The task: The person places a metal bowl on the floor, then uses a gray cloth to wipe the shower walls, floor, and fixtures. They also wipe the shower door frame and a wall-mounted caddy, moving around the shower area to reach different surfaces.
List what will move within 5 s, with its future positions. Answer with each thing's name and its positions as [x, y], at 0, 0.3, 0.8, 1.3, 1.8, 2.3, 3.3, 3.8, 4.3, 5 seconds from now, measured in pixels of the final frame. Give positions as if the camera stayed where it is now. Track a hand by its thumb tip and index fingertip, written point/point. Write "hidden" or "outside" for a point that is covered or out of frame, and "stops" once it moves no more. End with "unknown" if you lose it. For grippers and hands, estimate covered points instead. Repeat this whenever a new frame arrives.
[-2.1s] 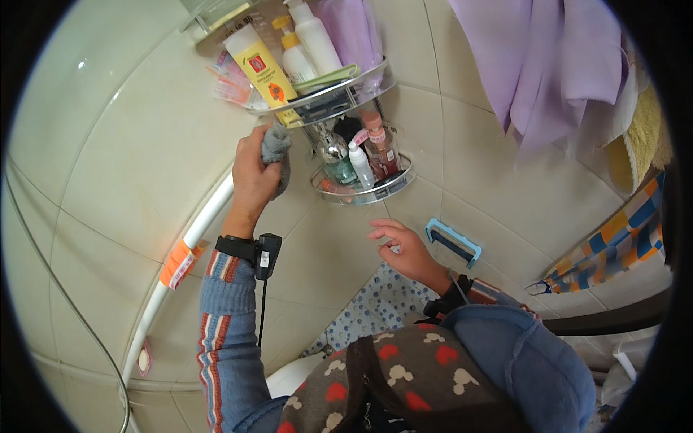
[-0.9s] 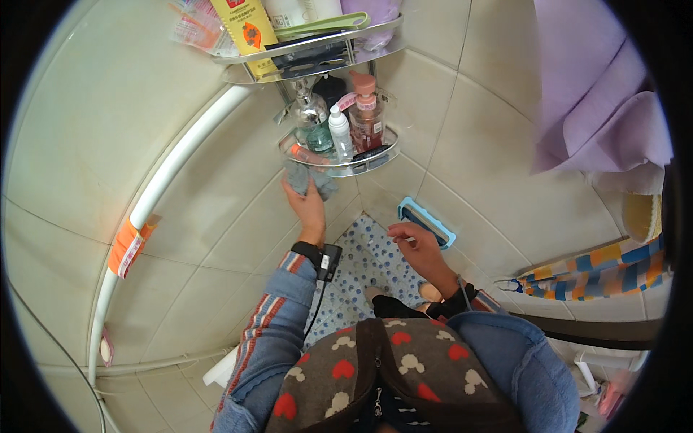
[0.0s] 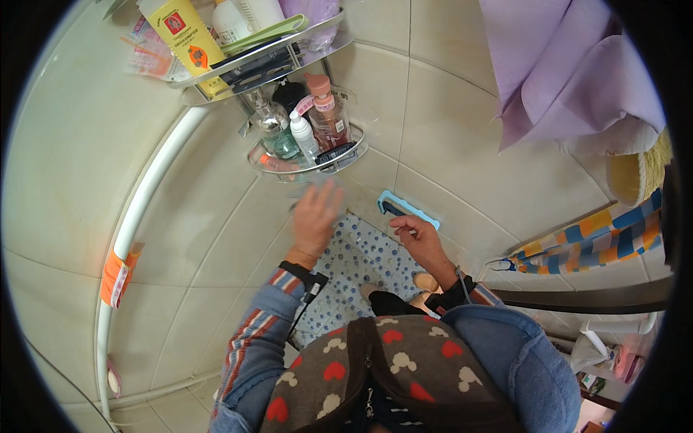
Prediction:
gray cloth: [321, 195] [356, 152] [347, 173] [366, 219] [395, 182] hidden [16, 253] hidden hidden [59, 330]
left hand: [329, 211]/[340, 186] [379, 170]/[389, 150] [351, 200]/[370, 178] [352, 263]/[338, 223] [291, 319]/[285, 308] [258, 356]/[256, 348] [262, 366]/[262, 360] [279, 376]/[277, 370] [276, 382]/[279, 377] [290, 399]/[287, 395]
right hand: [400, 231]/[392, 225] [391, 238]/[382, 233] [391, 234]/[387, 217] [370, 223]/[367, 195] [402, 192]/[392, 184] unknown

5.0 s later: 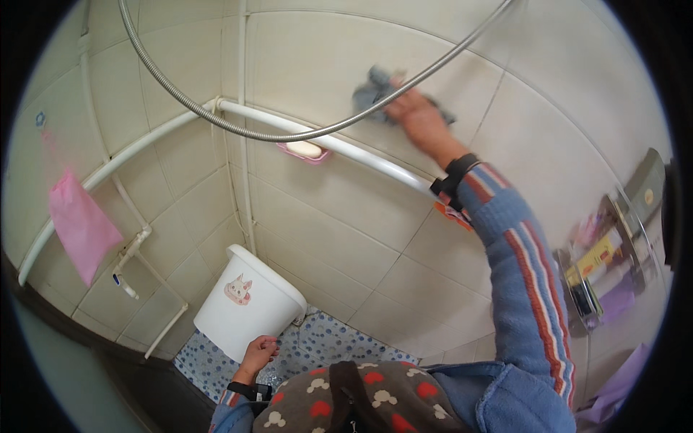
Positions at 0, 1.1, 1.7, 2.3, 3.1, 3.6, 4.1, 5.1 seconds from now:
gray cloth: [381, 97] [395, 166] [311, 194] [258, 184] [234, 115] [198, 98] [157, 95] outside
left hand: [274, 344]/[275, 340] [228, 346]/[230, 343] [284, 246]/[288, 225] [272, 194]/[265, 177] [223, 129]/[229, 109] [199, 117]/[201, 108] [147, 100]/[155, 85] outside
right hand: [401, 109]/[388, 99] [402, 180]/[392, 160] [327, 208]/[325, 178] [370, 191]/[374, 163] [385, 188]/[394, 166] [388, 188]/[394, 164] stops

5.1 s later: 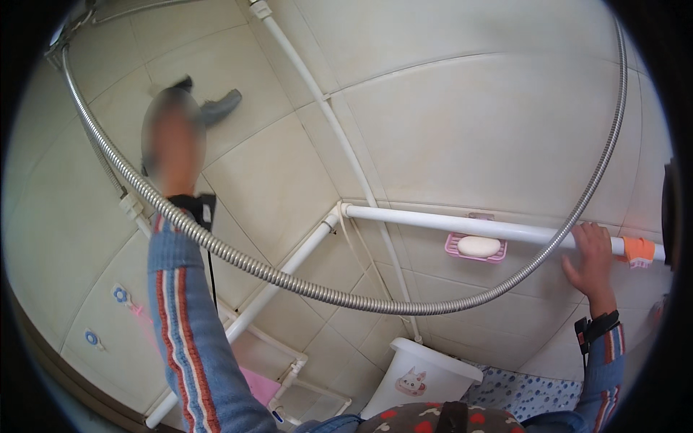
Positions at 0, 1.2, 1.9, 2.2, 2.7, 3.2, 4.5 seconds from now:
gray cloth: [200, 110] [309, 163] [318, 298] [343, 398] [392, 402] [515, 355] [554, 374]
left hand: [187, 124]/[182, 112] [306, 165]/[307, 157] [300, 292]/[304, 286] [325, 394]/[333, 386] [372, 393]/[384, 383] [503, 344]/[509, 332] [572, 347]/[569, 363]
right hand: [571, 257]/[574, 226] [568, 260]/[572, 228] [566, 252]/[563, 216] [564, 260]/[561, 230] [509, 376]/[503, 349] [518, 366]/[519, 331] unknown

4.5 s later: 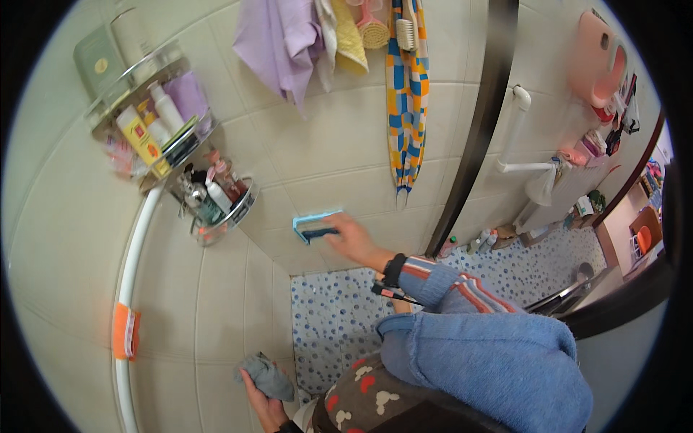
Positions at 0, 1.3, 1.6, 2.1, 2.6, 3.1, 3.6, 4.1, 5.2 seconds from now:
gray cloth: [267, 377] [284, 181] [291, 115] [270, 71] [265, 64] [261, 67] [279, 103] [333, 138] [338, 138]
yellow towel: [348, 38] [362, 18] [366, 10] [370, 6] [364, 4] [372, 6] [367, 24] [348, 27] [348, 23]
white printed towel: [325, 45] [325, 45] [325, 45] [305, 2] outside outside [316, 43] [298, 24] [305, 21]
left hand: [237, 370]/[255, 361] [268, 157]/[279, 161] [273, 78]/[289, 89] [278, 47]/[298, 46] [281, 34]/[298, 37] [272, 39]/[290, 40] [258, 72]/[279, 73] [347, 104]/[328, 92] [330, 86]/[325, 86]
right hand: [327, 240]/[325, 222] [352, 64]/[360, 47] [359, 56]/[359, 50] [342, 69]/[332, 67] [343, 75]/[328, 75] [353, 73]/[339, 70] [374, 65]/[359, 59] [361, 48]/[329, 66] outside

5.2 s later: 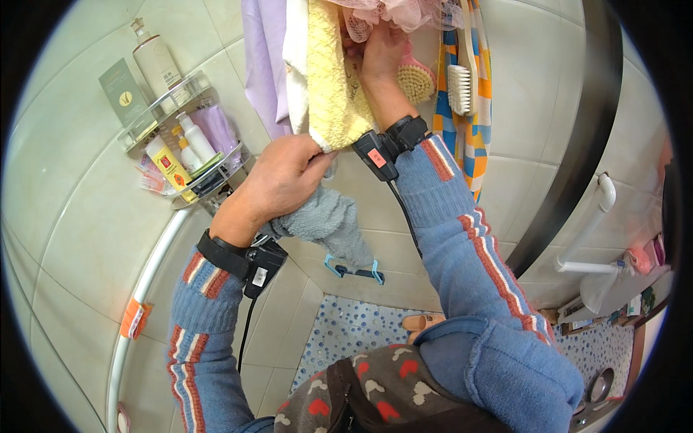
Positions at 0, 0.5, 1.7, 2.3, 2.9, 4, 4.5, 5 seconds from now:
gray cloth: [325, 222] [317, 222] [277, 373] [270, 346] [279, 341] [300, 378] [184, 269] [156, 301]
yellow towel: [334, 81] [329, 85] [394, 79] [407, 98] stops
white printed towel: [297, 70] [295, 63] [361, 93] [379, 108] stops
left hand: [327, 156]/[326, 153] [318, 154]/[313, 154] [253, 350]/[257, 347] [246, 335]/[263, 328] [258, 333]/[271, 330] [286, 377]/[285, 379] [272, 432]/[275, 429] outside
right hand: [373, 11]/[361, 12] [387, 18]/[369, 25] [378, 124]/[373, 106] [341, 252]/[338, 240] [273, 351]/[260, 327] [305, 380]/[295, 373] [197, 278]/[185, 254] [177, 302]/[151, 303]

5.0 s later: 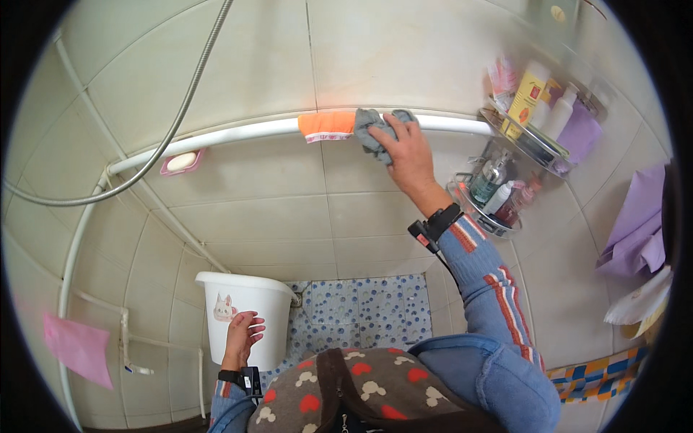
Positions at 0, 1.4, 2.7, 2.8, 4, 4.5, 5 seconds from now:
gray cloth: [378, 132] [311, 194] [278, 257] [278, 257] [302, 189] [250, 295] [176, 367]
left hand: [249, 314]/[254, 314] [205, 348]/[211, 347] [247, 388]/[253, 388] [247, 389]/[253, 388] [262, 390]/[268, 389] [246, 333]/[241, 324] [175, 362]/[169, 361]
right hand: [392, 157]/[375, 129] [326, 193]/[307, 181] [277, 230]/[279, 226] [277, 228]/[279, 225] [316, 183]/[306, 180] [262, 292]/[254, 282] [256, 326]/[250, 323]

